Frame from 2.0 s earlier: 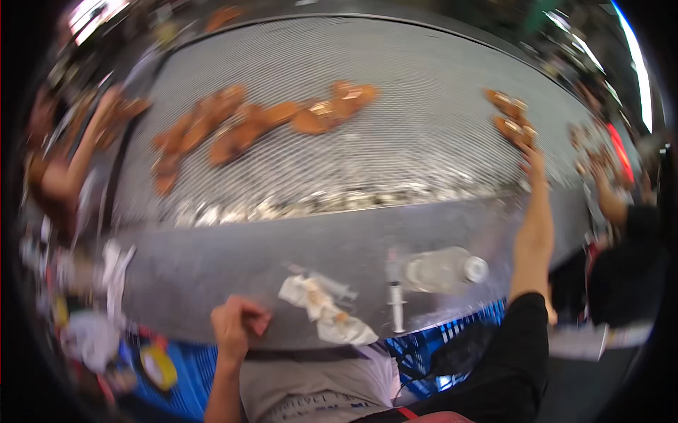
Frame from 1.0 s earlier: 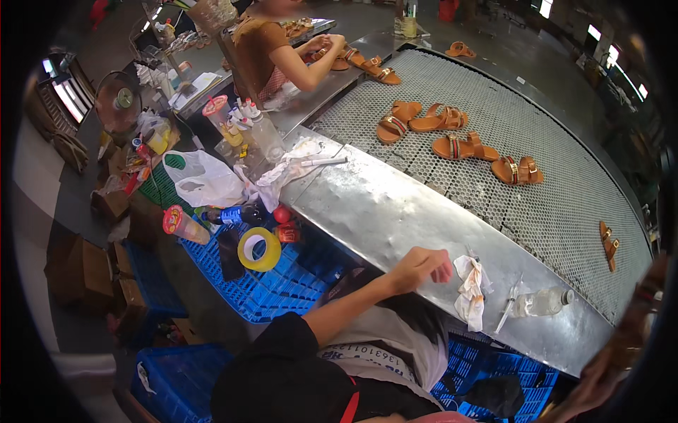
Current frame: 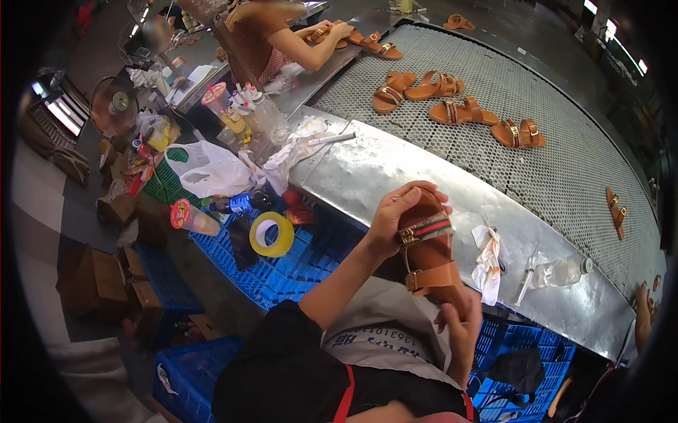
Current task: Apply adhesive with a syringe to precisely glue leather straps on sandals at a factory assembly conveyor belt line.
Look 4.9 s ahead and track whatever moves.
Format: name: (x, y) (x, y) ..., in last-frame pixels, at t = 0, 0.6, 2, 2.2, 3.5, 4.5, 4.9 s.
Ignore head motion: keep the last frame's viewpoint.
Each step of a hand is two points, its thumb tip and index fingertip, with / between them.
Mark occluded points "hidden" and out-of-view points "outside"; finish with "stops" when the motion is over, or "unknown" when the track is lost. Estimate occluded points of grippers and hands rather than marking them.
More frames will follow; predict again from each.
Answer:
tan sandal with striped strap: (429, 249) (419, 282) (531, 139) stops
tan sandal with striped strap: hidden hidden (625, 225) (625, 225) (648, 278) (435, 273) (464, 332)
left hand: (412, 188)/(431, 197) (418, 237)/(431, 230) (434, 215)/(437, 239) (428, 217)/(432, 240) (446, 225)/(447, 250) (427, 211)/(443, 211) (415, 230)/(446, 256)
right hand: (445, 306)/(456, 290) (434, 283)/(430, 258) (623, 268)/(621, 259) (616, 233)/(617, 238) (643, 288)/(644, 289) (436, 325)/(454, 296) (477, 296)/(485, 274)

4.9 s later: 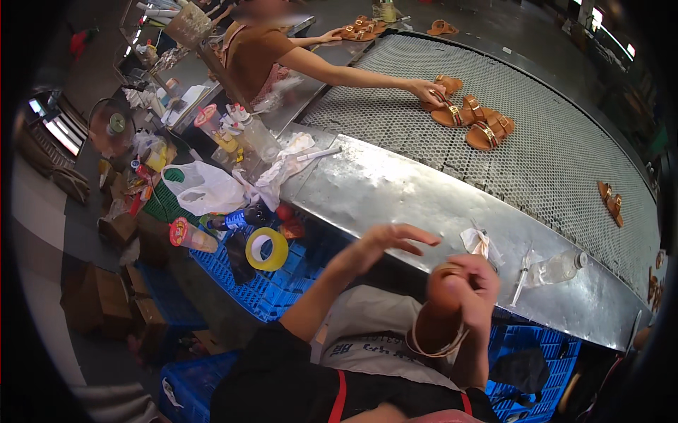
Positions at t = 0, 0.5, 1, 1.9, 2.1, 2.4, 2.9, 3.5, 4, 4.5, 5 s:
tan sandal with striped strap: (440, 312) (427, 301) (466, 235) (540, 169) stops
stained white cloth: (479, 246) (479, 246) (479, 246) (479, 246) (479, 246) (479, 246) (479, 246) (477, 293) (454, 250) stops
left hand: (386, 224)/(420, 246) (423, 256)/(440, 257) (406, 184)/(436, 188) (414, 218)/(426, 236) (424, 228)/(430, 242) (427, 231)/(430, 243) (468, 265)/(482, 252) (456, 288)/(471, 288) (436, 241)/(445, 238) (440, 244)/(447, 238) (440, 247)/(449, 240)
right hand: (451, 280)/(457, 260) (441, 324)/(437, 308) (452, 288)/(462, 256) (437, 312)/(431, 310) (430, 315)/(422, 313) (413, 323)/(414, 316) (422, 337)/(417, 335) (463, 314)/(468, 307) (447, 306)/(465, 290) (433, 310)/(454, 285) (432, 311)/(446, 291)

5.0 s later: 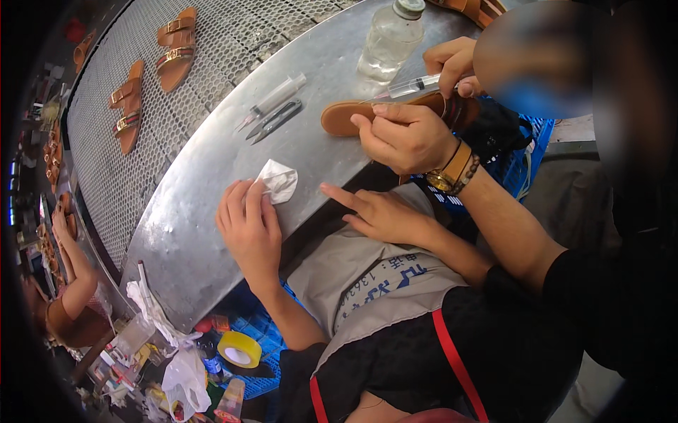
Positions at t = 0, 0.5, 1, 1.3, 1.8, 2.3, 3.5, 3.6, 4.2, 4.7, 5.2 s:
stained white cloth: (276, 181) (276, 179) (277, 178) (276, 178) (277, 177) (277, 175) (276, 173) (275, 172) (274, 173) (273, 172) (261, 189)
right hand: (347, 224)/(330, 197) (349, 221)/(333, 193) (350, 219)/(334, 194) (351, 220)/(335, 195) (351, 223)/(334, 197) (363, 166)/(342, 140) (335, 149)/(332, 147) (335, 149)/(332, 147) (334, 208)/(329, 202) (340, 214)/(329, 197) (347, 230)/(331, 204)

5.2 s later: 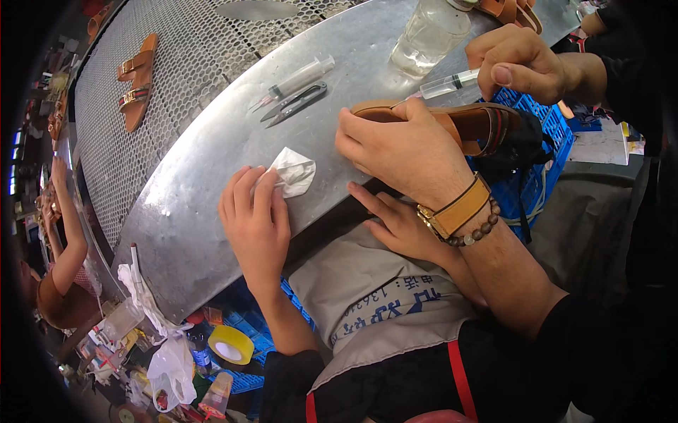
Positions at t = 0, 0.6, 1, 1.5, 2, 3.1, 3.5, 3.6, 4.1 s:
right hand: (363, 236)/(350, 207) (371, 216)/(360, 172) (374, 210)/(364, 160) (352, 211)/(335, 162) (356, 233)/(339, 187) (362, 233)/(345, 190) stops

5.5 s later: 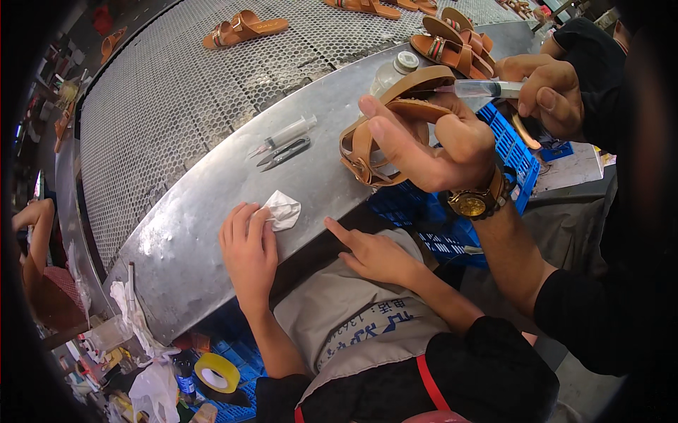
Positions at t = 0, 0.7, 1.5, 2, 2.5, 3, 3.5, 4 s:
tan sandal with striped strap: (468, 31) (468, 31) (468, 31) (468, 31) (468, 31) (468, 31) (468, 31) (295, 197)
clear syringe with pink needle hub: (485, 90) (485, 90) (485, 90) (485, 90) (485, 90) (485, 90) (485, 90) (356, 140)
stained white cloth: (281, 210) (280, 209) (279, 209) (243, 235) stops
left hand: (267, 226)/(265, 212) (267, 225)/(265, 212) (267, 225)/(265, 213) (264, 222)/(258, 201) (277, 226)/(266, 206) (273, 227)/(262, 206) (294, 222)/(290, 190) (366, 196)/(365, 163)
right hand: (345, 259)/(329, 217) (345, 258)/(330, 216) (348, 260)/(329, 220) (351, 267)/(335, 232) (356, 262)/(342, 245) (424, 173)/(415, 150) (365, 214)/(337, 204) (358, 149)/(362, 136)

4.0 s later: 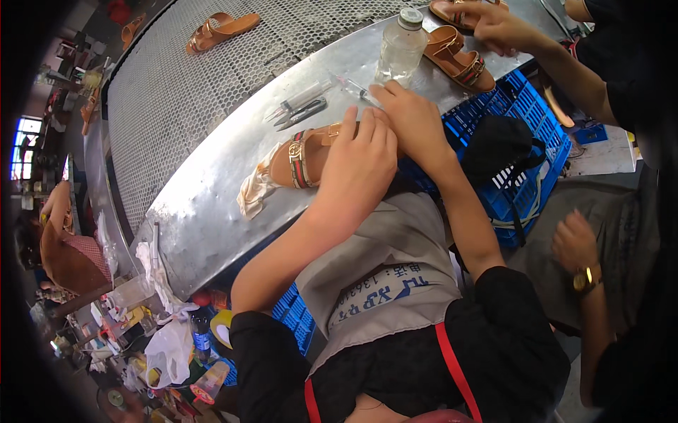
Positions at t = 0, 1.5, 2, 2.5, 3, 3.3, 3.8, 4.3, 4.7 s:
tan sandal with striped strap: (318, 157) (345, 221) (364, 247) (371, 252) (381, 254) (387, 253) (401, 252) (414, 249) (416, 244)
clear syringe with pink needle hub: (362, 94) (355, 177) (358, 172) (398, 184) (421, 188) (426, 188) (449, 176) (460, 168) (463, 153)
left hand: (383, 154)/(381, 121) (337, 219)/(281, 171) (273, 214)/(303, 189) (278, 211)/(316, 193) (284, 221)/(319, 204) (293, 218)/(326, 203) (307, 212)/(345, 201) (316, 209)/(357, 197) (326, 201)/(369, 191)
right hand: (377, 108)/(380, 96) (358, 205)/(351, 174) (354, 200)/(342, 172) (393, 216)/(366, 180) (418, 210)/(378, 189) (426, 209)/(378, 192) (456, 197)/(397, 181) (470, 183)/(399, 180) (481, 160)/(408, 169)

